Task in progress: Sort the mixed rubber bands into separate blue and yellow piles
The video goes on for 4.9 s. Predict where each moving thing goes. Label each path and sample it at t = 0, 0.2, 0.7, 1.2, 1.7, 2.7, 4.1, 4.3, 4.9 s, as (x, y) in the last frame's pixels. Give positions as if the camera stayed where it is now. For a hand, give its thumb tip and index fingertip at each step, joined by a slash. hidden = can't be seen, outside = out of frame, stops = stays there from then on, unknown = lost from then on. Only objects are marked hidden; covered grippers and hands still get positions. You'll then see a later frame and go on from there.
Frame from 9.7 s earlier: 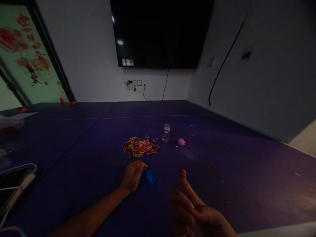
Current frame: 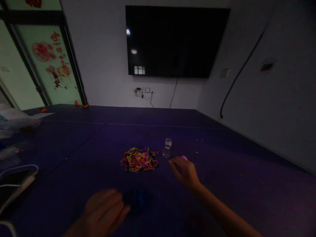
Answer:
left hand: (131, 192)/(132, 191) (140, 162)/(141, 163) (134, 161)/(135, 165) (133, 167)/(133, 171) (134, 170)/(136, 173) (134, 170)/(137, 170) (135, 170)/(139, 168) (135, 171)/(139, 169) (135, 171)/(139, 171)
right hand: (166, 161)/(166, 165) (156, 158)/(151, 156) (154, 168)/(146, 168) (153, 168)/(145, 168) (154, 165)/(146, 161) (153, 167)/(147, 168) stops

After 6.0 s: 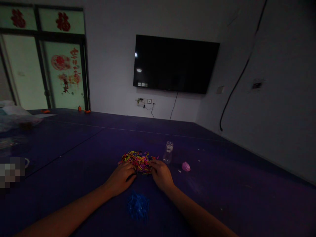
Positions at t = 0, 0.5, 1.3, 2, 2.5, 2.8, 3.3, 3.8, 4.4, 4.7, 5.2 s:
right hand: (154, 169)/(146, 166) (151, 174)/(142, 173) (151, 174)/(144, 175) (152, 174)/(145, 177) (152, 173)/(144, 173) (152, 171)/(145, 170) (153, 169)/(147, 169) (149, 173)/(142, 171) (148, 173)/(142, 172) (148, 173)/(143, 173) (150, 170)/(147, 172)

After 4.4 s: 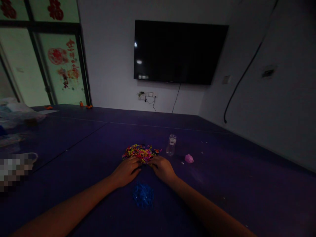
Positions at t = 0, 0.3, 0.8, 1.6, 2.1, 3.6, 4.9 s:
left hand: (141, 171)/(145, 167) (141, 170)/(145, 167) (141, 170)/(144, 167) (141, 170)/(143, 167) (140, 170)/(143, 167) (138, 170)/(151, 164) (140, 169)/(150, 163)
right hand: (152, 165)/(145, 164) (152, 165)/(147, 165) (154, 162)/(150, 164) (162, 154)/(159, 155) (163, 153)/(161, 153) (153, 162)/(145, 160) (152, 162)/(146, 159)

